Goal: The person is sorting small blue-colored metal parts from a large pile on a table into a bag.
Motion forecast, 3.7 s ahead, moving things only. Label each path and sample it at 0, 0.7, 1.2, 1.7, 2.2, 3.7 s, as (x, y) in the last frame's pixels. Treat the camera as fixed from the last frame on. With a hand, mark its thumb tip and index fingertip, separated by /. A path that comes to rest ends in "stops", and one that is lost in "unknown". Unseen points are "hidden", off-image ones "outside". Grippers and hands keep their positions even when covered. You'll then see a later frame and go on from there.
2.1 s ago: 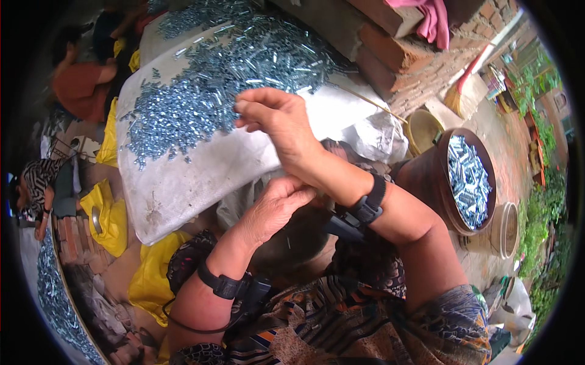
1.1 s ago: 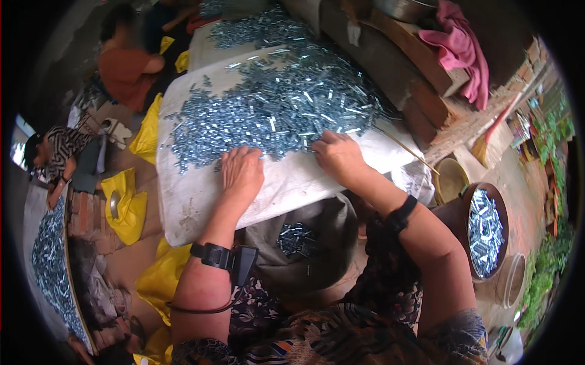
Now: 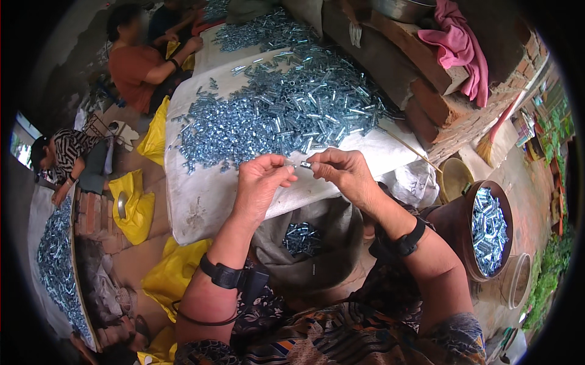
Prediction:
small blue metal sleeve: (306, 165) (298, 170) (298, 173) (307, 224) hidden hidden
left hand: (291, 168)/(291, 163) (286, 171)/(288, 164) (288, 179)/(289, 170) (303, 233)/(306, 217) (250, 176)/(251, 175) (284, 182)/(287, 176)
right hand: (315, 168)/(310, 164) (309, 171)/(306, 168) (310, 173)/(308, 169) (317, 216)/(312, 212) (325, 159)/(322, 152) (314, 173)/(308, 160)

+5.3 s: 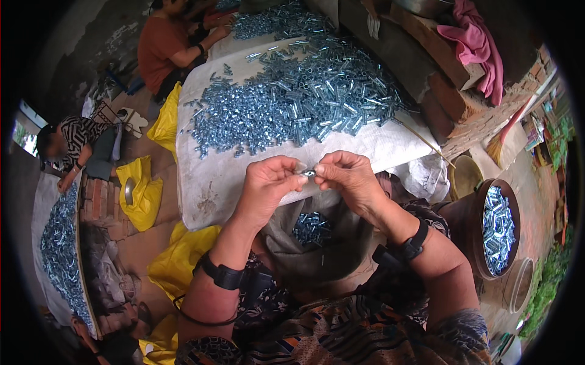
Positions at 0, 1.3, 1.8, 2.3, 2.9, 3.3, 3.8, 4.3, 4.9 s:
small blue metal sleeve: hidden hidden (325, 150) (330, 150) (311, 153) (314, 154) (316, 179) hidden hidden
left hand: (304, 178)/(305, 169) (279, 145)/(282, 143) (277, 149)/(279, 145) (292, 149)/(294, 143) (303, 157)/(304, 150) (304, 159)/(305, 152) (311, 186)/(313, 174) (303, 190)/(305, 185) (311, 145)/(310, 141)
right hand: (320, 168)/(320, 166) (305, 146)/(297, 135) (332, 148)/(329, 140) (337, 146)/(335, 144) (325, 149)/(323, 146) (327, 149)/(325, 147) (328, 171)/(324, 170) (327, 203)/(323, 199) (354, 135)/(361, 125)

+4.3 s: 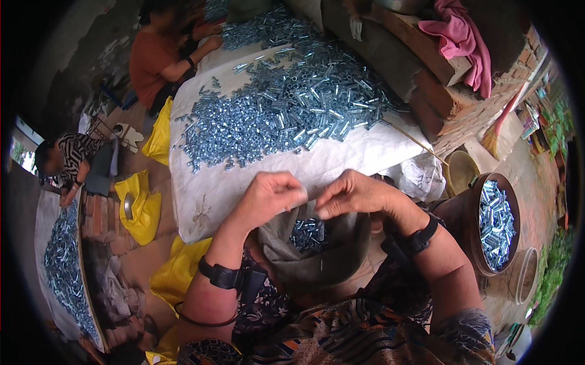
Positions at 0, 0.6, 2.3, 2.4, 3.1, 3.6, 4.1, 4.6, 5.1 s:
small blue metal sleeve: hidden hidden (305, 169) (305, 170) (320, 222) hidden hidden hidden hidden
left hand: (289, 201)/(290, 195) (296, 154)/(295, 149) (294, 169)/(297, 166) (294, 171)/(297, 166) (307, 208)/(311, 205) (272, 151)/(270, 146) (274, 153)/(276, 151) (276, 155)/(279, 154) (274, 159)/(277, 155)
right hand: (314, 213)/(310, 208) (340, 139)/(346, 129) (319, 163)/(316, 160) (319, 164)/(316, 160) (327, 205)/(322, 203) (322, 148)/(314, 140) (317, 148)/(313, 142) (317, 157)/(312, 153) (315, 169)/(308, 153)

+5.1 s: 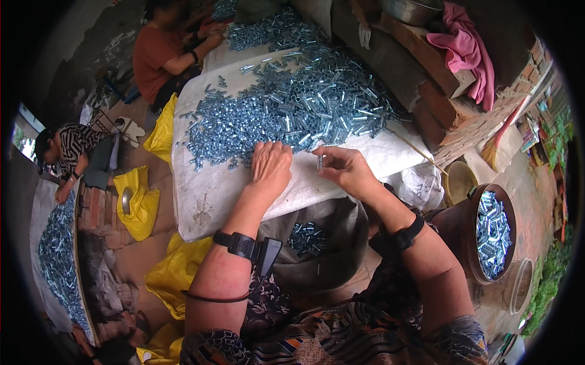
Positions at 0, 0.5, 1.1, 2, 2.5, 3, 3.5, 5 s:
small blue metal sleeve: (320, 163) (315, 159) (307, 160) (320, 220) hidden hidden hidden hidden
small blue metal sleeve: hidden hidden hidden hidden hidden hidden (324, 149) (305, 161)
left hand: (281, 161)/(284, 157) (298, 159)/(299, 154) (297, 161)/(300, 158) (313, 219)/(318, 213) (293, 158)/(287, 154) (289, 158)/(290, 155) (288, 159)/(289, 153) (293, 165)/(295, 160)
right hand: (321, 173)/(315, 157) (325, 157)/(324, 154) (320, 157)/(318, 156) (330, 212)/(325, 211) (336, 150)/(335, 143) (333, 151)/(329, 147) (331, 155)/(324, 144) (317, 163)/(318, 155)

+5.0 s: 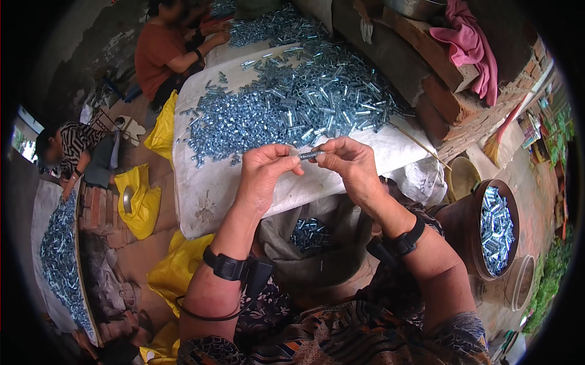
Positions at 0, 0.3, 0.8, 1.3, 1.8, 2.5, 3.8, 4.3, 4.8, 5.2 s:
small blue metal sleeve: (309, 156) (309, 160) (322, 205) hidden hidden hidden hidden hidden hidden hidden
small blue metal sleeve: hidden hidden hidden hidden hidden (309, 153) (310, 179) hidden hidden hidden
left hand: (296, 160)/(299, 155) (296, 164)/(299, 157) (313, 210)/(318, 201) (273, 156)/(269, 152) (274, 158)/(270, 155) (287, 159)/(288, 154) (303, 185)/(308, 174) (341, 209)/(340, 197) (387, 249)/(401, 215) (384, 252)/(408, 216)
right hand: (321, 157)/(322, 150) (322, 161)/(323, 154) (333, 197)/(328, 192) (325, 146)/(323, 139) (315, 148)/(312, 143) (317, 155)/(314, 153) (319, 173)/(315, 171) (337, 130)/(330, 130) (325, 119)/(320, 123) (331, 119)/(327, 123)

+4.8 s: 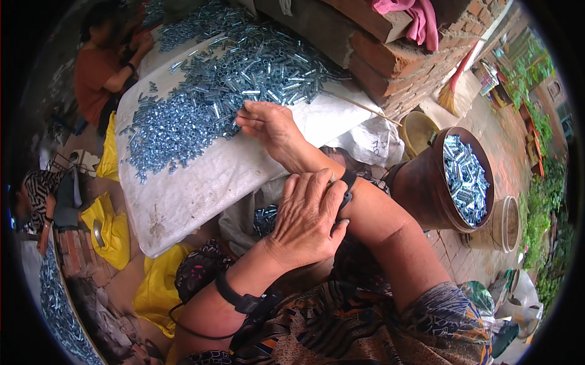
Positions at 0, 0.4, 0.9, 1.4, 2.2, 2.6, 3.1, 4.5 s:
left hand: (341, 224)/(346, 186) (340, 227)/(355, 185) (339, 219)/(357, 178) (346, 219)/(363, 179) (229, 155)/(221, 130) (166, 136)/(164, 129) (207, 138)/(206, 124) (209, 142)/(209, 134)
right hand: (247, 103)/(245, 108) (255, 102)/(253, 106) (254, 104)/(252, 108) (253, 108)/(250, 112) (258, 92)/(248, 100) (245, 111)/(239, 103) (237, 131)/(230, 127) (260, 139)/(257, 134)

